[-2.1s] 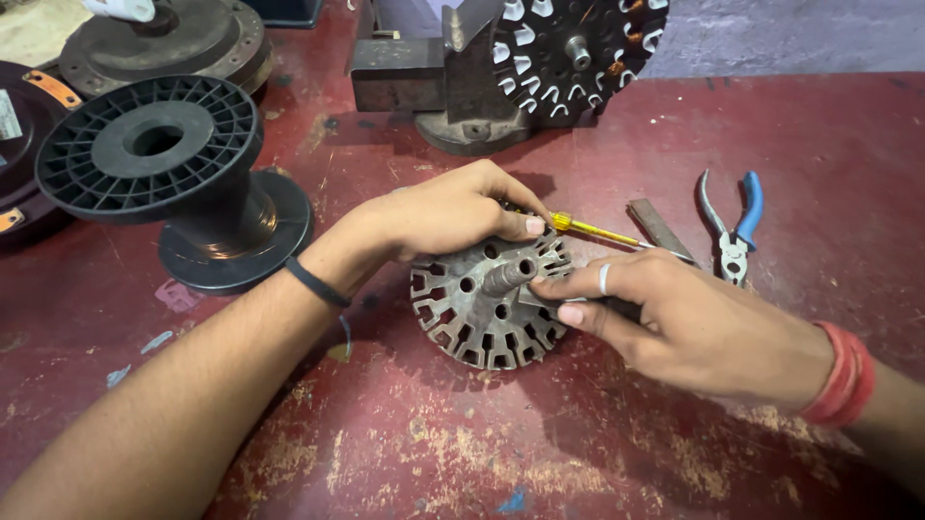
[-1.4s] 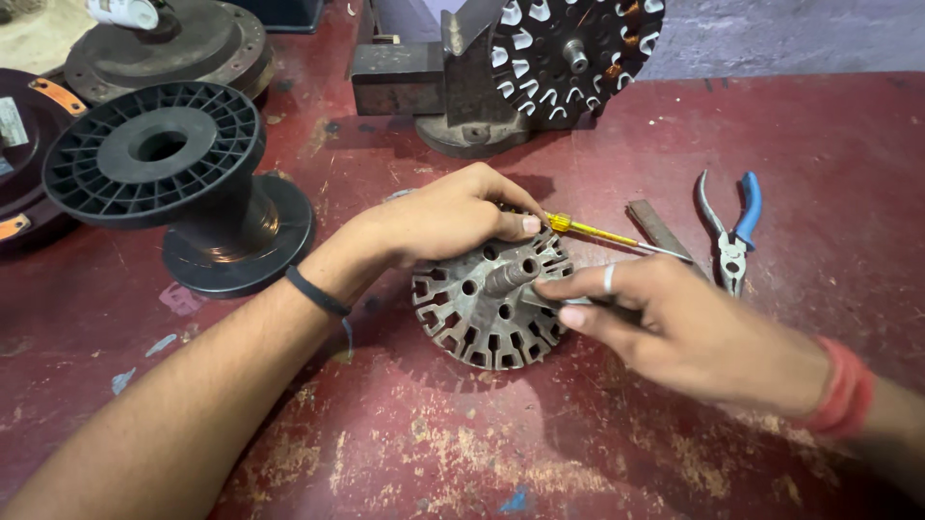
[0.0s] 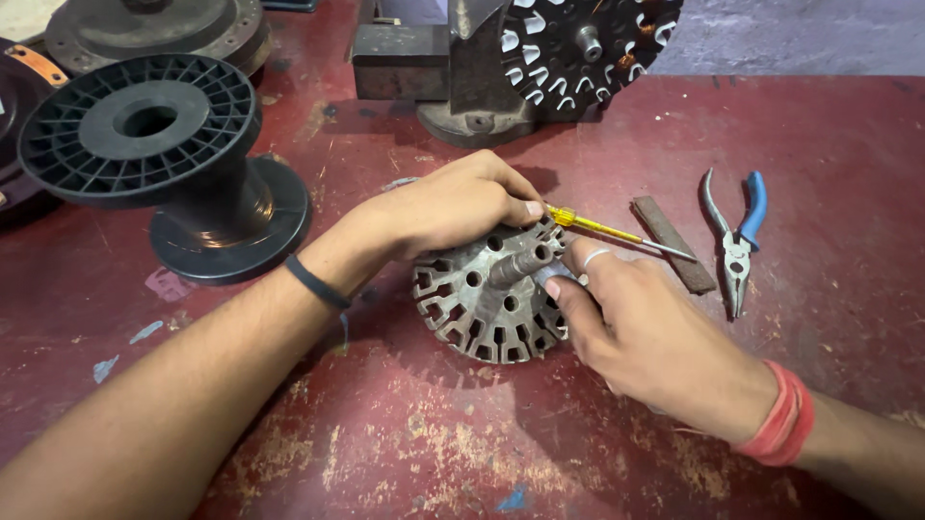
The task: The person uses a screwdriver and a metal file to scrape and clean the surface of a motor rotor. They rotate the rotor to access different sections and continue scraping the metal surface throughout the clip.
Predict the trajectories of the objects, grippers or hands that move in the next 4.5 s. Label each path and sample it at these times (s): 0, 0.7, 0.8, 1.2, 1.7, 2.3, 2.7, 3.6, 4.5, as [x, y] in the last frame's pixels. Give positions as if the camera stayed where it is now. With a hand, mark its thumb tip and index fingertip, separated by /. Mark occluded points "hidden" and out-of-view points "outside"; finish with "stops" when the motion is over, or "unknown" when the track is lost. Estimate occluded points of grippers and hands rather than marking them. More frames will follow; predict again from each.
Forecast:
flat metal scraper blade: [559, 276] [562, 258] [558, 256] [556, 254] [559, 249] [565, 254] [569, 262] [576, 260] [575, 254]
right hand: [545, 284]/[572, 281] [565, 269]/[575, 257] [563, 263]/[575, 254] [559, 261]/[561, 251] [560, 257]/[564, 247] [571, 267]/[565, 257] [553, 265]/[565, 258] [577, 275]/[581, 256] [578, 273]/[599, 265]

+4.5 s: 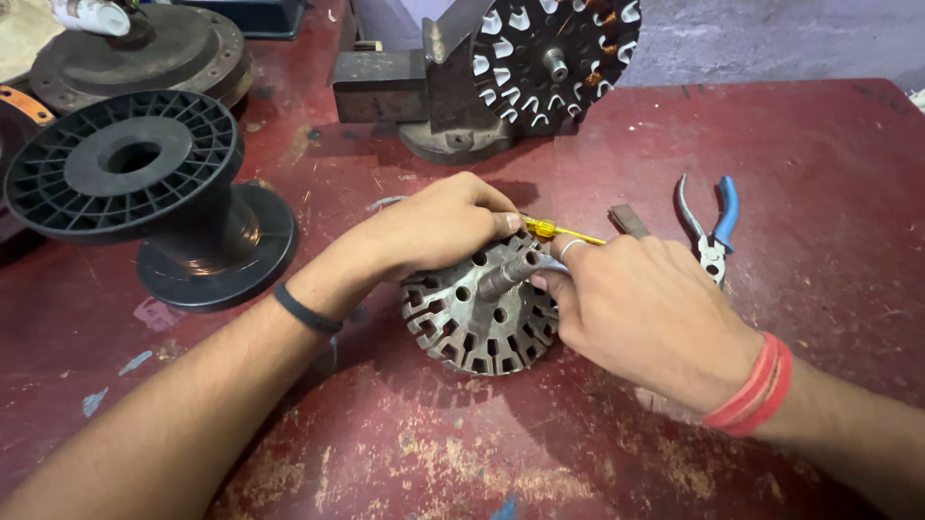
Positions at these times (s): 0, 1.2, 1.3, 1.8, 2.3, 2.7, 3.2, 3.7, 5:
bare slotted metal motor rotor with shaft: [484, 296] [476, 299] [480, 301] [481, 299] [480, 300] [482, 298] [469, 262] [481, 270] [491, 270]
flat metal scraper blade: [554, 266] [624, 182] [623, 184] [615, 227] [609, 212] [616, 233] [590, 255] [581, 268] [583, 283]
left hand: [517, 222]/[516, 224] [527, 222]/[534, 232] [525, 221]/[529, 231] [529, 235]/[540, 228] [528, 244]/[536, 230] [526, 244]/[512, 249] [516, 196]/[477, 195] [516, 202]/[492, 189] [536, 197]/[542, 184]
right hand: [557, 284]/[578, 275] [629, 186]/[642, 182] [628, 190]/[645, 182] [577, 238]/[606, 198] [602, 217]/[588, 218] [591, 231]/[591, 206] [562, 260]/[565, 219] [561, 276]/[561, 244] [575, 297]/[559, 240]

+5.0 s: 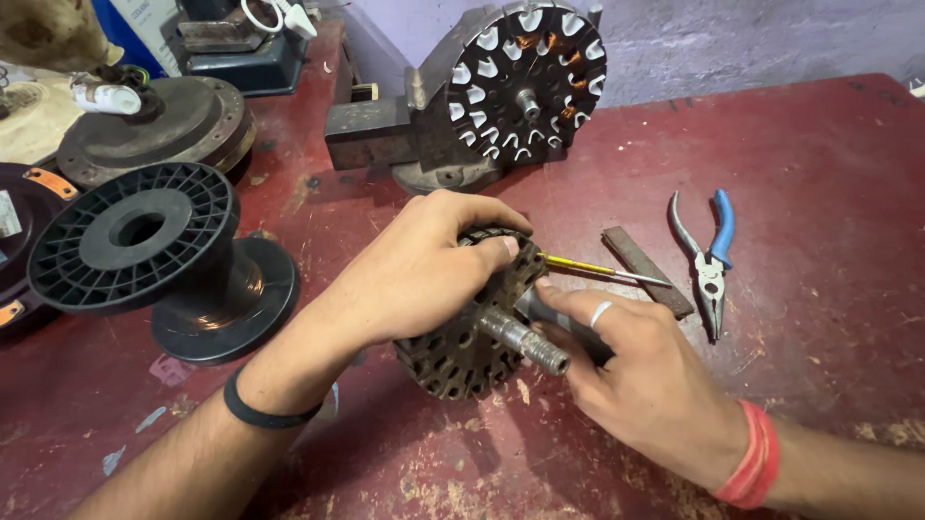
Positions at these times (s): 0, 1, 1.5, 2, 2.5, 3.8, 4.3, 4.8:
flat metal scraper blade: [567, 325] [563, 314] [568, 305] [530, 319] [532, 333] [520, 320] [522, 319] [526, 326]
left hand: [509, 245]/[519, 228] [502, 245]/[515, 234] [490, 241]/[516, 235] [502, 253]/[525, 240] [498, 251]/[522, 240] [490, 252]/[520, 243] [491, 253]/[521, 244] [500, 259]/[528, 247]
right hand: [560, 338]/[538, 284] [539, 324]/[527, 287] [553, 313]/[533, 280] [537, 337]/[520, 289] [539, 357]/[525, 319] [535, 344]/[513, 310] [543, 336]/[518, 308] [553, 346]/[521, 313]

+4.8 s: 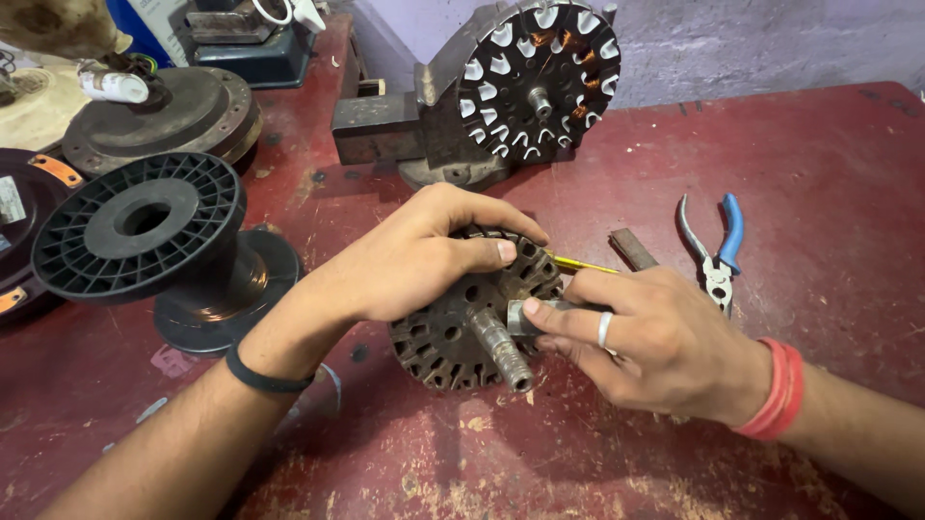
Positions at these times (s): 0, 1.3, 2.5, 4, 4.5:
flat metal scraper blade: [533, 324] [564, 315] [577, 366] [567, 302] [558, 302]
left hand: [509, 256]/[537, 244] [511, 248]/[534, 241] [507, 238]/[523, 223] [497, 235]/[525, 236] [499, 235]/[525, 234]
right hand: [560, 344]/[528, 310] [550, 319]/[562, 300] [533, 300]/[537, 316] [534, 305]/[549, 284] [529, 304]/[538, 296]

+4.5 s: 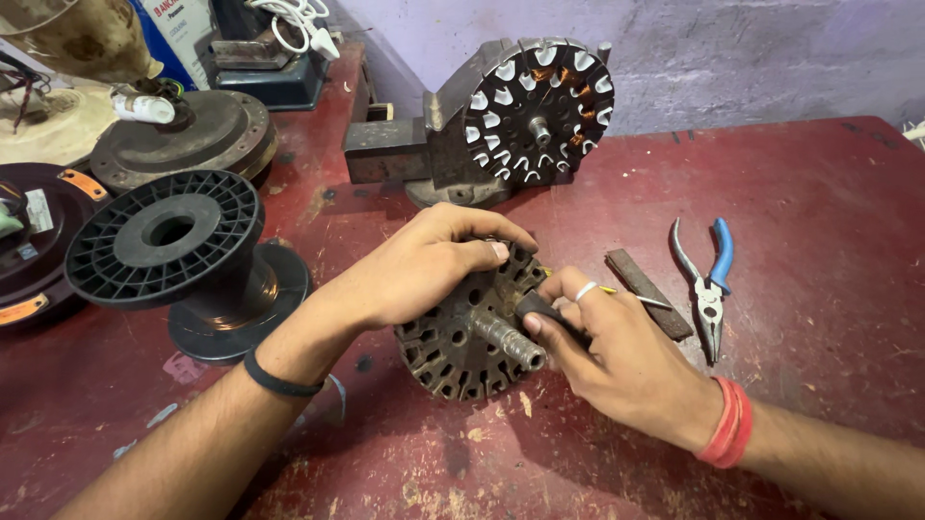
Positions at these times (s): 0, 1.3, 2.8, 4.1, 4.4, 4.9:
flat metal scraper blade: [556, 318] [561, 316] [535, 321] [566, 322] [581, 311] [562, 320]
right hand: [530, 319]/[538, 312] [539, 323]/[533, 298] [545, 351]/[527, 300] [554, 331]/[545, 300] [564, 323]/[555, 285] [550, 332]/[538, 293]

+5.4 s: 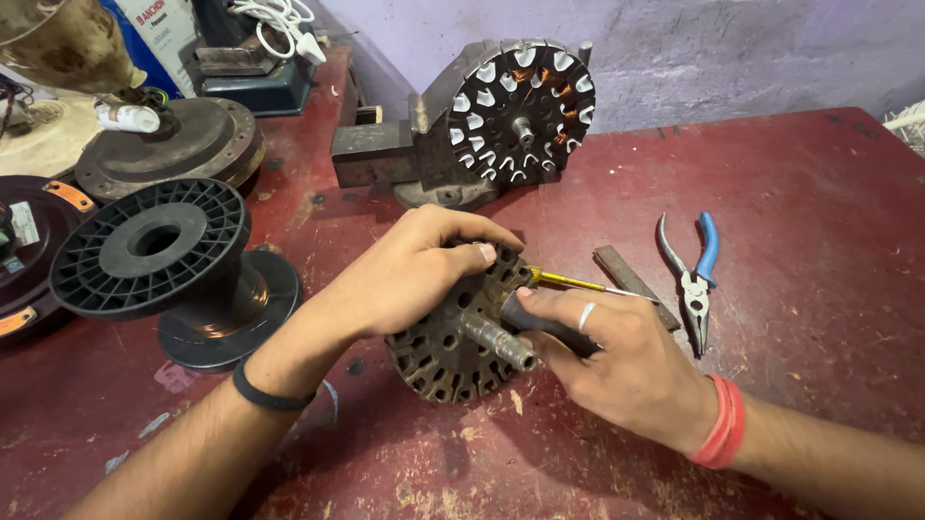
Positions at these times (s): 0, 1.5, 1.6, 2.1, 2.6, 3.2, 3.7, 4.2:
flat metal scraper blade: [552, 326] [519, 318] [513, 319] [497, 324] [514, 319] [498, 311] [498, 313] [494, 304]
left hand: [491, 255]/[513, 248] [476, 250]/[509, 248] [470, 250]/[505, 247] [456, 251]/[487, 249] [460, 262]/[487, 251] stops
right hand: [539, 345]/[522, 300] [525, 354]/[497, 301] [519, 354]/[494, 300] [514, 354]/[488, 306] [510, 333]/[494, 298] [512, 337]/[497, 300] [508, 334]/[502, 303] [516, 333]/[501, 291]

